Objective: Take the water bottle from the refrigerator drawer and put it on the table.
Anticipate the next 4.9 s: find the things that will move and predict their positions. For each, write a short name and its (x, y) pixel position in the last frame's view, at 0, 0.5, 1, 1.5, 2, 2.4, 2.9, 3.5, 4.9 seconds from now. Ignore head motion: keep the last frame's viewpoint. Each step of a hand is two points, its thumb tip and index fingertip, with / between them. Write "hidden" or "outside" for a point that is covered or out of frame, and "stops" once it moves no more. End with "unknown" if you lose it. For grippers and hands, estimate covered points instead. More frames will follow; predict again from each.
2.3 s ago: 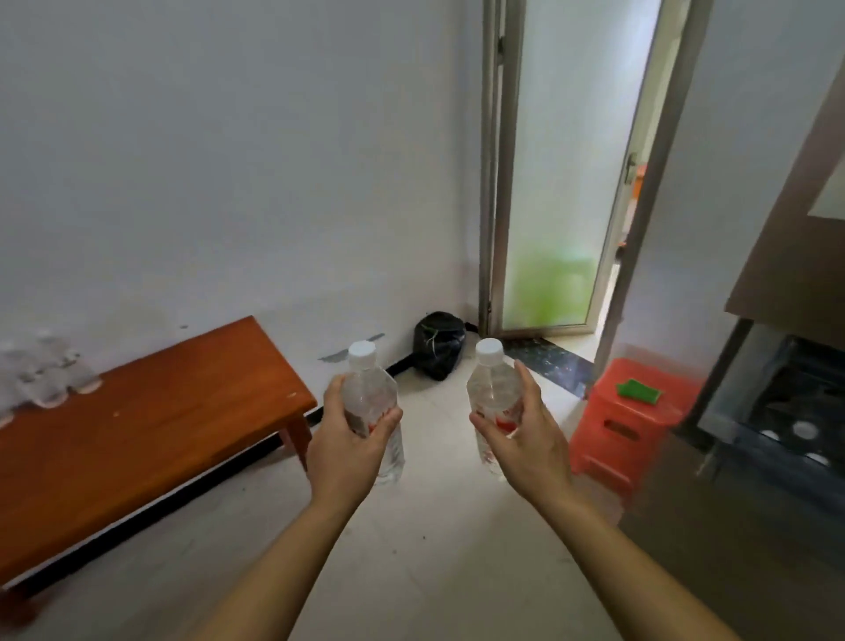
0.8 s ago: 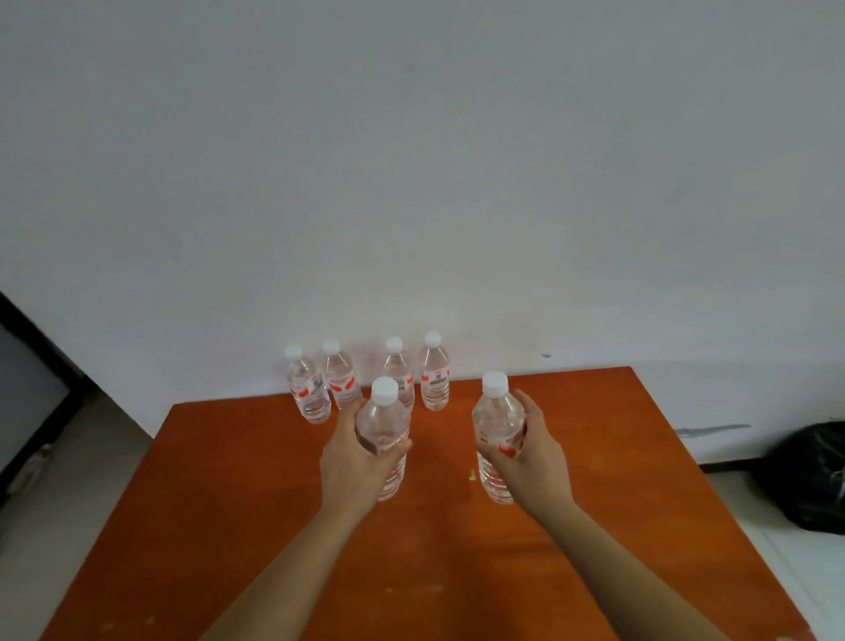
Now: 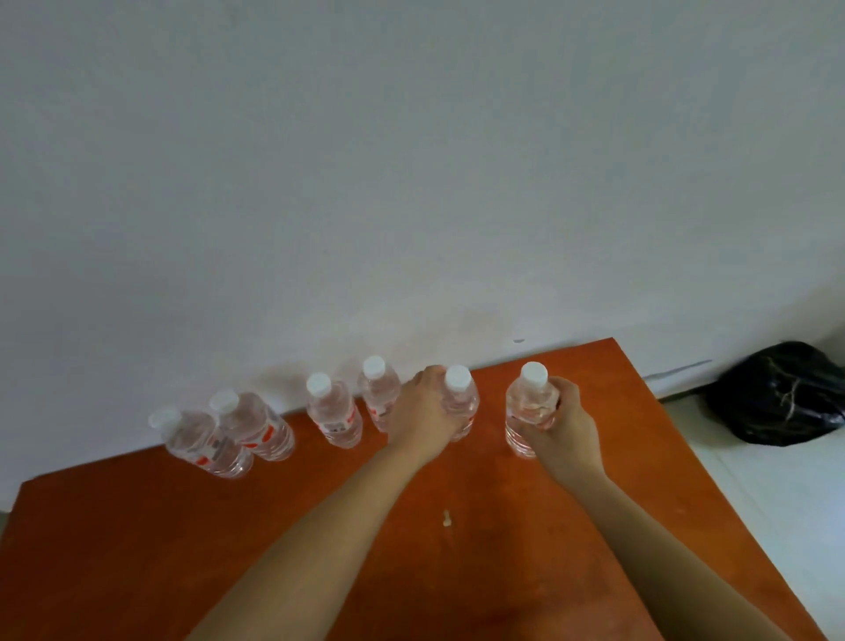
clear water bottle with white cap: (459, 403) (429, 382) (421, 386) stops
clear water bottle with white cap: (531, 411) (477, 372) (471, 370) stops
left hand: (475, 407)/(449, 374) (447, 373)/(424, 357) (441, 358)/(419, 340) (389, 331)/(371, 291) outside/(844, 450) unknown
right hand: (508, 421)/(545, 382) (472, 385)/(485, 340) (474, 393)/(491, 324) (521, 321)/(545, 266) outside unknown

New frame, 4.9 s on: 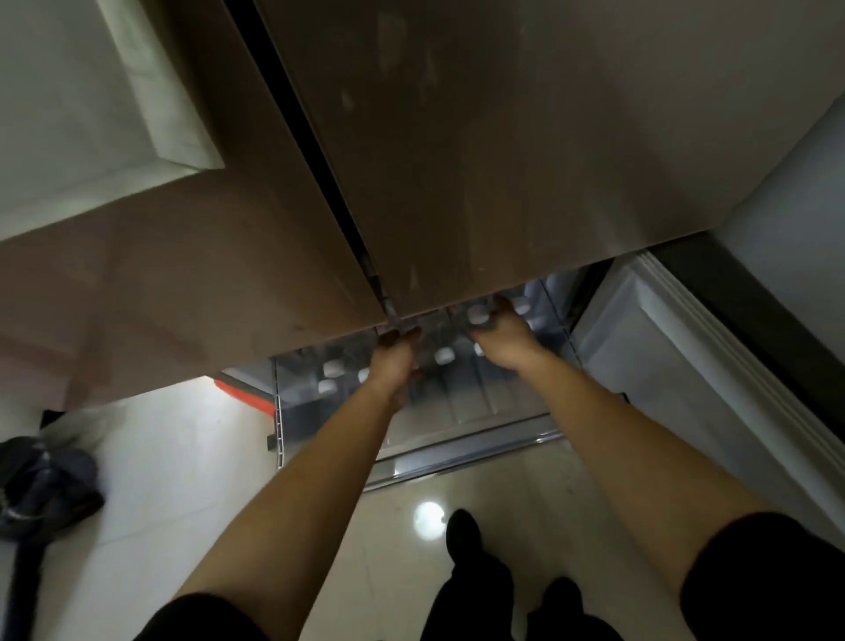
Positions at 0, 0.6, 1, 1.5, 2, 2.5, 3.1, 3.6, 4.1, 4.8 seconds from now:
clear water bottle with white cap: (399, 336) (394, 340) (392, 348) (408, 392) (394, 386) (394, 379) (264, 529) hidden hidden hidden
clear water bottle with white cap: (478, 308) (460, 311) (469, 319) (495, 355) (485, 375) (483, 370) (406, 412) outside hidden hidden
left hand: (420, 331)/(422, 326) (404, 368)/(407, 375) (413, 383)/(354, 374) (410, 367)/(379, 369) (404, 389)/(369, 368) (422, 397)/(373, 365) (313, 524)/(195, 571) unknown
right hand: (466, 323)/(482, 300) (437, 315)/(446, 325) (453, 337)/(466, 364) (500, 315)/(538, 319) (462, 368)/(501, 334) (469, 406)/(486, 327) (405, 454)/(406, 374) outside unknown

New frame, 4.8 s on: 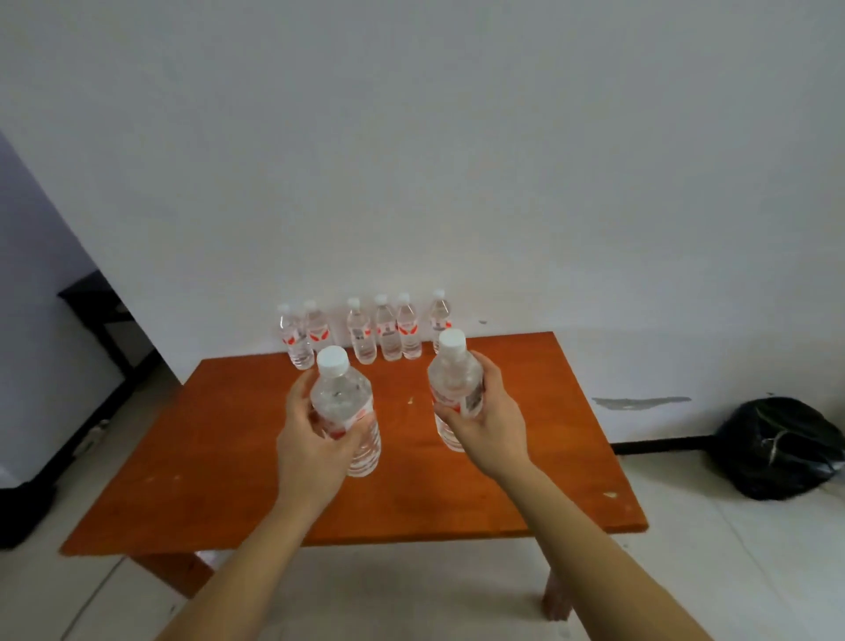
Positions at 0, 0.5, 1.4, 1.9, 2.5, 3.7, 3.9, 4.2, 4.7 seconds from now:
clear water bottle with white cap: (346, 411) (281, 348) (293, 355) (287, 353) (260, 307) hidden hidden hidden hidden
clear water bottle with white cap: (457, 390) (351, 330) (310, 342) (307, 336) (282, 300) hidden hidden hidden hidden
left hand: (372, 420)/(321, 371) (296, 342)/(269, 327) (290, 352)/(285, 335) (286, 346)/(274, 329) (288, 247)/(274, 223) unknown
right hand: (432, 405)/(470, 353) (345, 351)/(368, 313) (307, 353)/(322, 336) (310, 349)/(325, 323) (360, 256)/(383, 226) unknown

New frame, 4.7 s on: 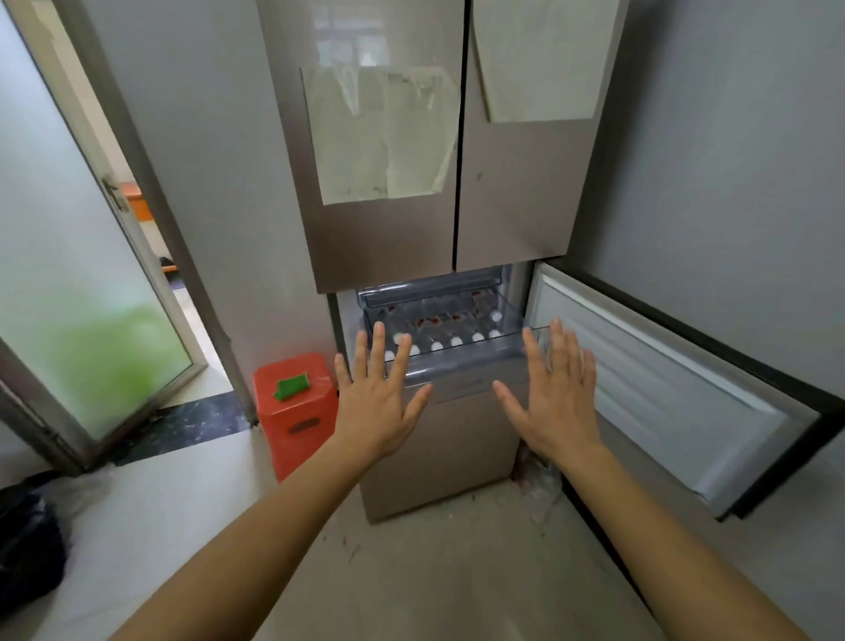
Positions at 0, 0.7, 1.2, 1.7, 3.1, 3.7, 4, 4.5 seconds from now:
clear water bottle with white cap: hidden (409, 305) (405, 323) (405, 327) (424, 330) (404, 295) (333, 298) (194, 496)
clear water bottle with white cap: hidden (493, 287) (492, 308) (484, 312) (483, 325) (456, 288) (403, 278) (270, 385)
left hand: (428, 383)/(404, 333) (434, 332)/(417, 319) (427, 336)/(410, 327) (419, 349)/(416, 353) (438, 342)/(410, 333) (416, 306)/(395, 285) (354, 302)/(300, 286) (212, 500)/(70, 544)
right hand: (500, 383)/(532, 328) (481, 322)/(489, 312) (484, 329)/(483, 313) (475, 345)/(475, 337) (474, 341)/(485, 319) (447, 310)/(454, 266) (391, 300)/(404, 255) (246, 428)/(213, 361)

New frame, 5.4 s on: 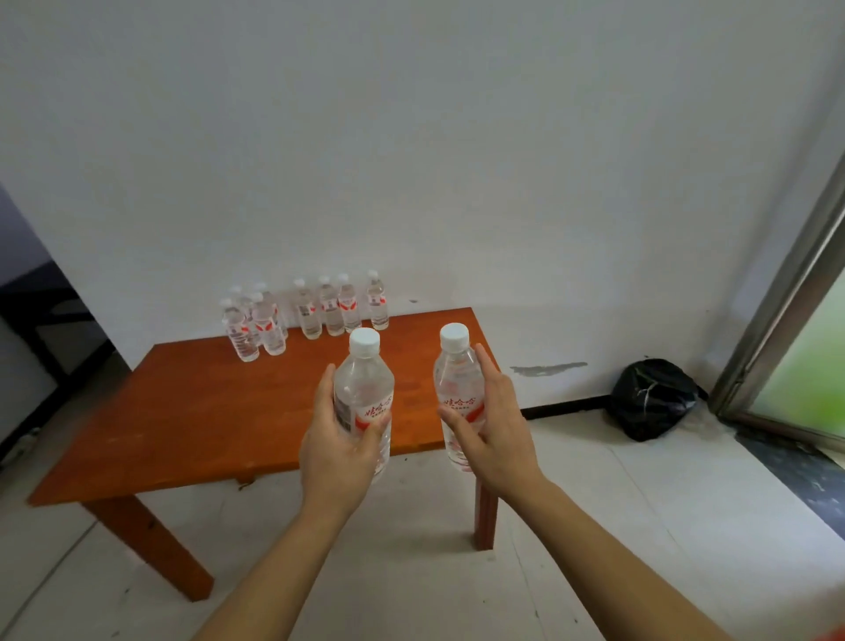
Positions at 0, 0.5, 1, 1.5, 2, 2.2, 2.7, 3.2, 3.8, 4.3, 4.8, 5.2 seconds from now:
clear water bottle with white cap: (364, 403) (316, 291) (291, 303) (295, 321) (299, 317) (297, 317) (292, 305) (292, 305) hidden hidden hidden hidden
clear water bottle with white cap: (461, 397) (375, 284) (335, 290) (333, 318) (312, 307) (312, 306) (300, 290) hidden hidden hidden hidden hidden
left hand: (388, 413)/(332, 364) (334, 301)/(310, 275) (304, 310)/(286, 292) (302, 325)/(292, 311) (300, 324)/(296, 304) (299, 324)/(295, 304) (287, 281)/(285, 271) (325, 249)/(325, 234) (596, 316)/(612, 267) outside unknown
right hand: (441, 402)/(480, 342) (364, 299)/(393, 264) (328, 304)/(348, 282) (333, 331)/(348, 316) (312, 322)/(324, 302) (312, 323)/(323, 301) (315, 282)/(327, 265) (362, 254)/(378, 236) (665, 373)/(753, 350) unknown

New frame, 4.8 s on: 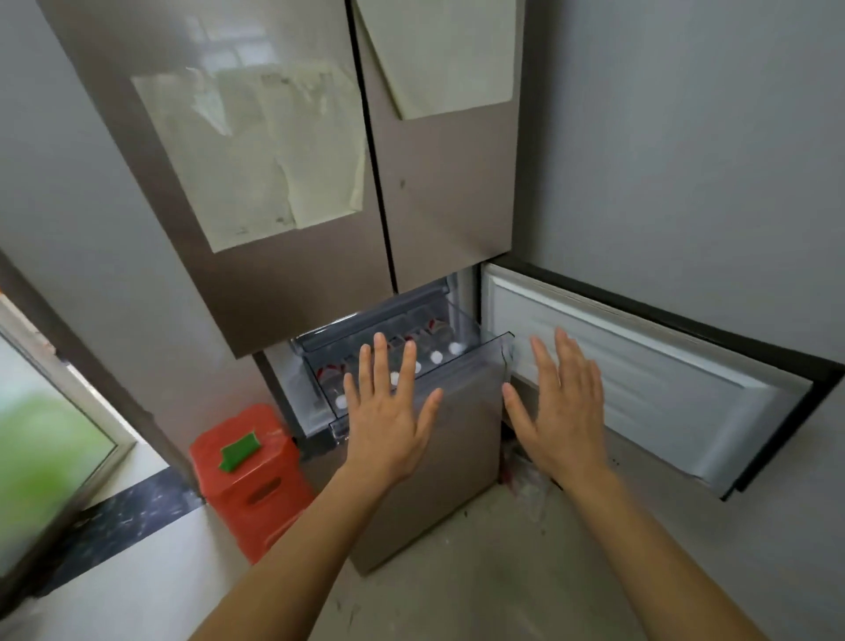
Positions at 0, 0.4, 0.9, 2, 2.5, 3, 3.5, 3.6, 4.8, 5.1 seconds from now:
clear water bottle with white cap: hidden (384, 354) (384, 354) (389, 346) (397, 360) (392, 350) (383, 336) (382, 336) hidden hidden
clear water bottle with white cap: hidden (424, 338) (424, 338) (433, 323) (455, 337) (447, 342) (437, 319) (433, 315) hidden hidden
left hand: (436, 390)/(406, 342) (442, 349)/(414, 327) (410, 359)/(392, 353) (400, 357)/(392, 348) (397, 353)/(382, 347) (411, 357)/(382, 346) (401, 340)/(368, 323) (402, 338)/(367, 316) unknown
right hand: (510, 387)/(538, 337) (483, 331)/(491, 299) (441, 347)/(440, 335) (438, 340)/(435, 331) (448, 340)/(455, 330) (439, 355)/(448, 331) (429, 335)/(437, 304) (427, 333)/(433, 298) unknown

